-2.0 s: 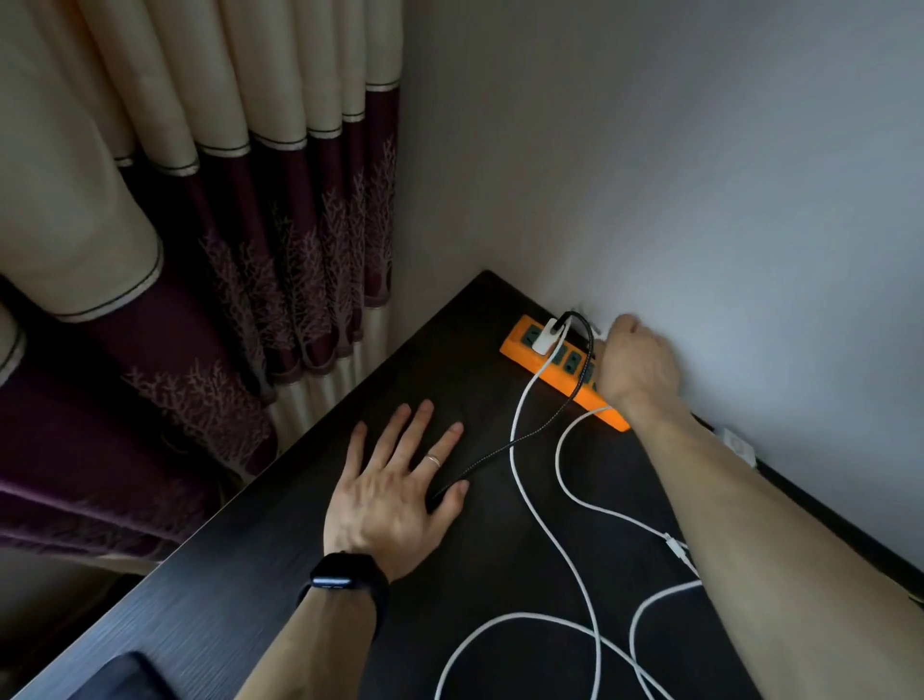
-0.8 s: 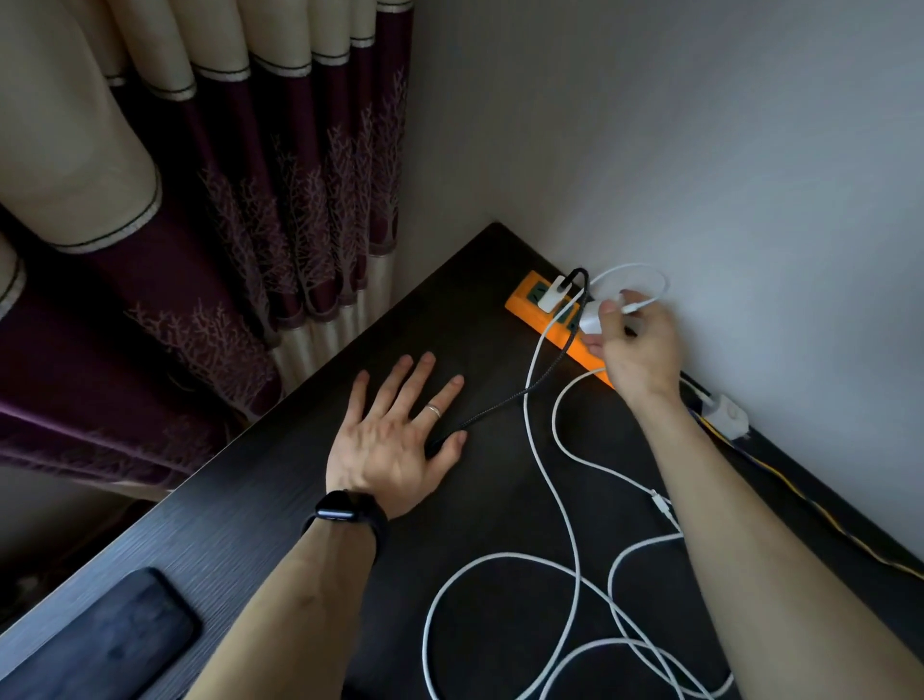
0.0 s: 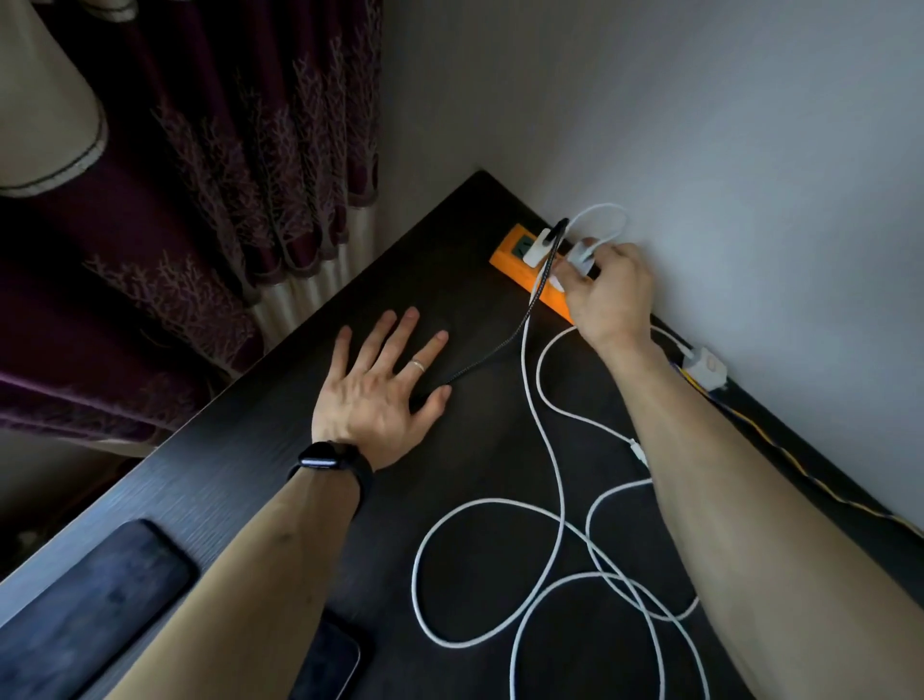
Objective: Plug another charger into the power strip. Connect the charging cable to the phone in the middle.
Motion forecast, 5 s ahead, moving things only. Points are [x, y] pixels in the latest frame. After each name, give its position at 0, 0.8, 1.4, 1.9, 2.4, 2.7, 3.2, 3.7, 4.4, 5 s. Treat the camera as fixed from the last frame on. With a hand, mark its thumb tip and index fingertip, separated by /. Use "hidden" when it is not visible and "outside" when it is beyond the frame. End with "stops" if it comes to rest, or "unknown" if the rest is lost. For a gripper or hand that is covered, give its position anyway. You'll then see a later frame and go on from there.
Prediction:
white charging cable: [560, 517] [558, 516] [558, 516] [552, 537] [534, 632] outside outside outside outside hidden
black smartphone: [326, 664] [326, 664] [326, 664] outside outside outside outside hidden hidden hidden
left hand: [445, 381]/[437, 322] [494, 570]/[504, 501] outside outside outside outside unknown
right hand: [562, 258]/[582, 247] outside outside outside outside outside unknown

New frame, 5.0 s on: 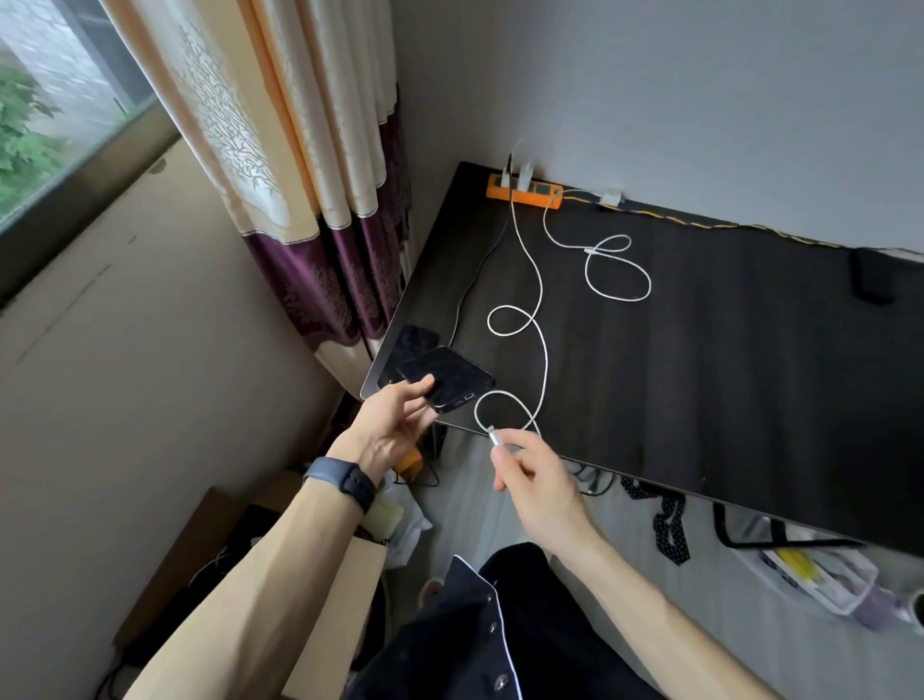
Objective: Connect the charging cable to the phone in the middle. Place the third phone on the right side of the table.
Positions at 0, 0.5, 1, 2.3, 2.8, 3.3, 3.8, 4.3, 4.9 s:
white charging cable: [533, 319] [530, 320] [530, 320] [542, 346] stops
black smartphone: [448, 378] [467, 387] [473, 390] [463, 394] [475, 378] [471, 372] [463, 380] stops
left hand: [437, 388]/[432, 380] [457, 396]/[457, 388] [461, 395]/[465, 381] [449, 394]/[449, 367] [496, 397]/[457, 355] [488, 389]/[461, 354] [573, 328]/[545, 287] [849, 308]/[849, 257] [793, 368]/[774, 336]
right hand: [501, 447]/[489, 443] [510, 434]/[497, 459] [509, 434]/[499, 462] [532, 452]/[525, 435] [542, 436]/[545, 433] [541, 459]/[540, 412] [619, 380]/[616, 363] [903, 333]/[905, 317] [875, 373]/[879, 363]

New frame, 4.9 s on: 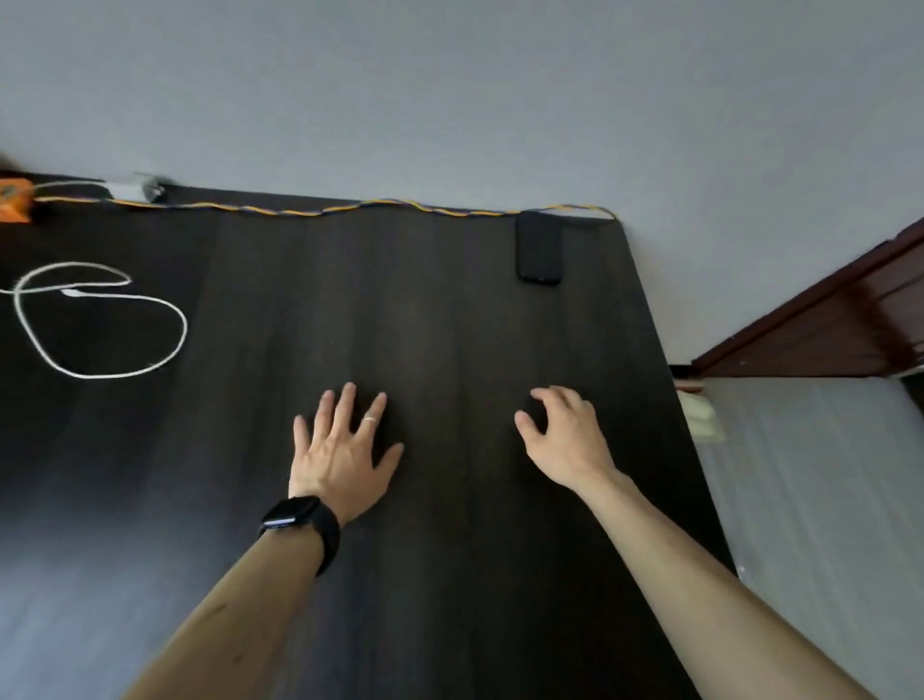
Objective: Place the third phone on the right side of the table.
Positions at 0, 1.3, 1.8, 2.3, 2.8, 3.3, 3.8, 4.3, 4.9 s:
black smartphone: [539, 247] [499, 392] outside outside outside outside outside stops
white charging cable: [87, 300] [87, 300] [87, 300] [87, 300] [87, 300] [87, 300] [87, 300] [87, 300] [47, 361]
left hand: [400, 439]/[379, 387] [405, 440]/[384, 390] outside/[224, 664] outside outside outside outside outside outside
right hand: [518, 411]/[534, 388] [481, 428]/[501, 431] outside outside outside outside outside outside/[2, 391] [92, 375]/[107, 363]

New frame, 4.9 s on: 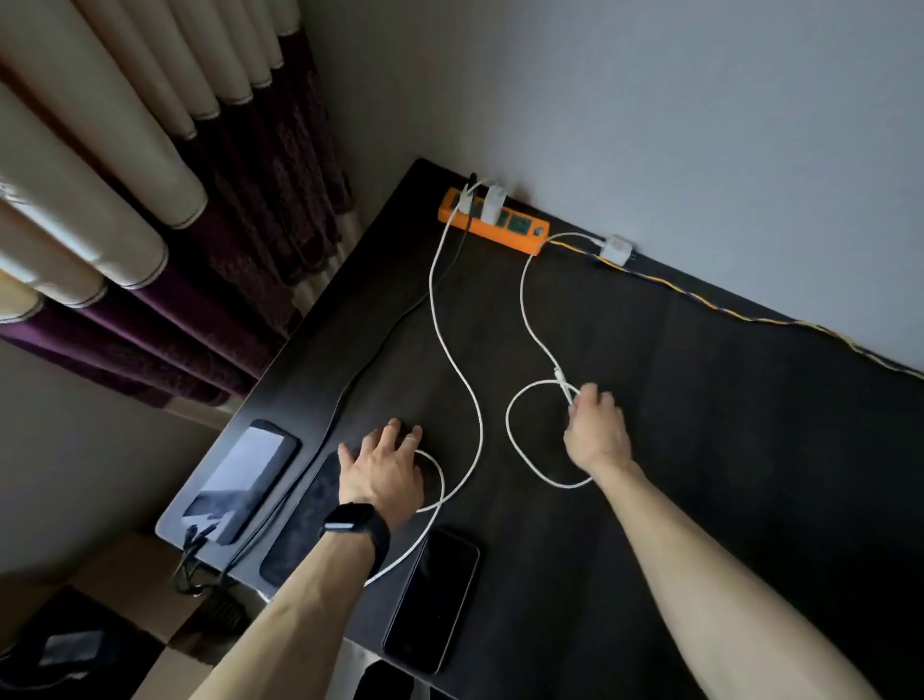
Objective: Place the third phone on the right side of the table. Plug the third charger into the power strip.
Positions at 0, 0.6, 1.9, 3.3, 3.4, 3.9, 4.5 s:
white charger plug: [616, 251] [616, 251] [537, 216] [527, 202] stops
white charging cable: [552, 387] [563, 491] [579, 411] [600, 404] [601, 406] [587, 440] [587, 440]
left hand: [415, 463]/[416, 421] [502, 424]/[495, 379] [489, 385]/[481, 339] [487, 386]/[483, 345] [486, 388]/[482, 347] [483, 383]/[483, 347] [465, 564]/[446, 511]
right hand: [574, 410]/[582, 402] [585, 501]/[606, 473] [535, 222]/[542, 196] [520, 212]/[526, 191] [520, 210]/[527, 191] [519, 231]/[530, 188] [543, 580]/[566, 569]

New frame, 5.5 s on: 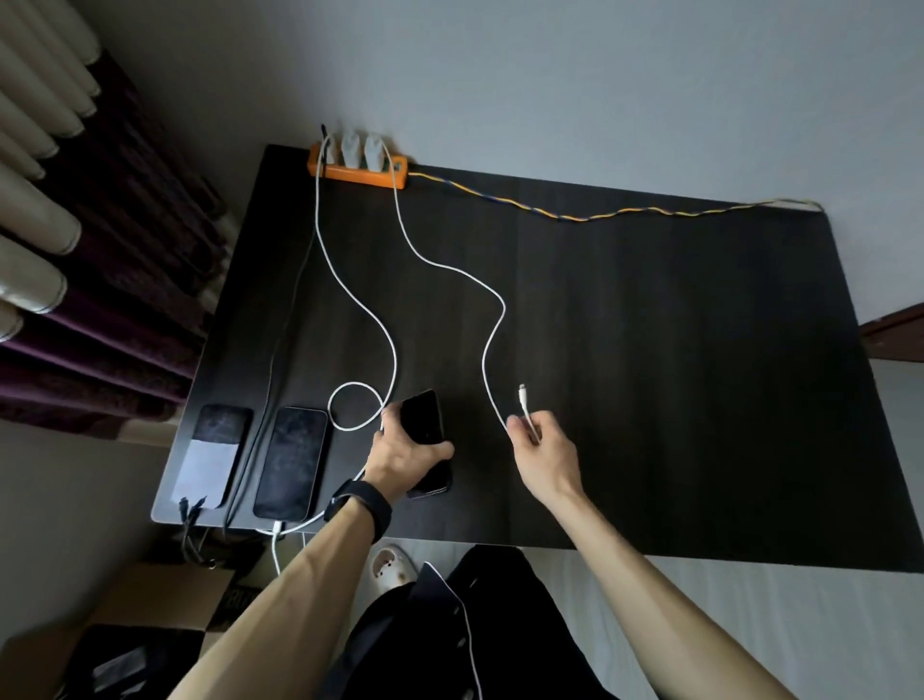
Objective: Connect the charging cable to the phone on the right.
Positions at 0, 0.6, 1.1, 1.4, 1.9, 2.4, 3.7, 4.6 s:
black smartphone: [424, 440] [442, 426] [424, 389] [427, 326] [459, 349] [475, 359] [500, 370] [489, 363]
white charging cable: [501, 310] [478, 313] [475, 326] [497, 335] [503, 339] [480, 325] [457, 315] [436, 298]
left hand: [451, 446]/[403, 406] [417, 449]/[410, 387] [388, 434]/[390, 384] [405, 384]/[408, 348] [449, 403]/[443, 382] [464, 407]/[456, 389] [496, 418]/[449, 378] [479, 412]/[433, 365]
right hand: [513, 418]/[518, 435] [456, 422]/[477, 455] [506, 414]/[482, 440] [537, 437]/[520, 454] [571, 446]/[559, 484] [579, 444]/[568, 453] [579, 460]/[583, 491] [554, 451]/[561, 483]

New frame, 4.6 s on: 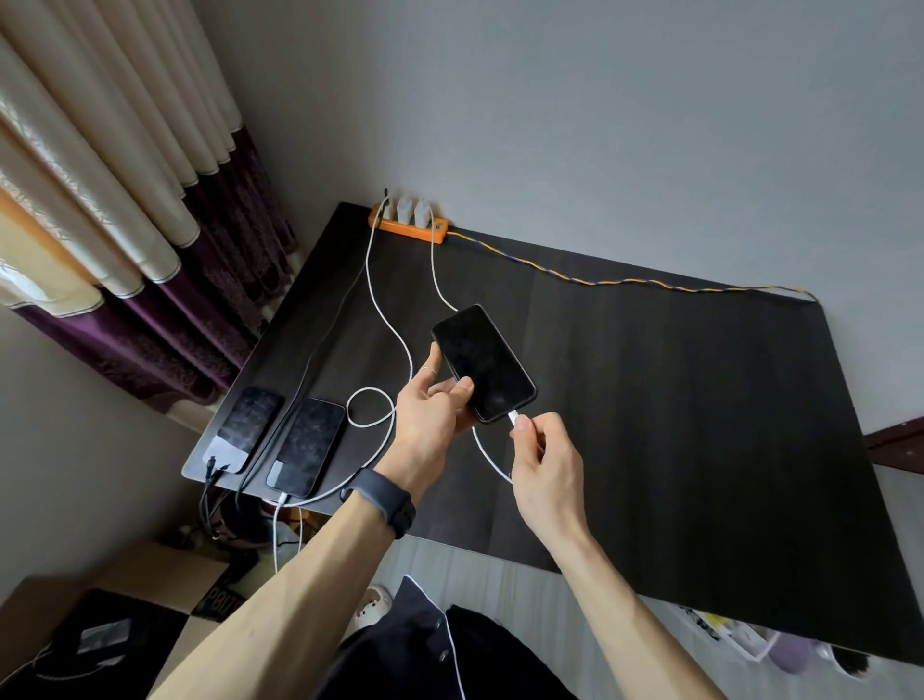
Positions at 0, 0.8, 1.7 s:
black smartphone: [484, 362] [430, 470] [401, 474]
white charging cable: [448, 303] [485, 356] [485, 356]
left hand: [466, 386]/[437, 351] [401, 483]/[413, 436] [345, 469]/[357, 442]
right hand: [522, 421]/[525, 448] [469, 513]/[493, 486] [393, 507]/[413, 459]

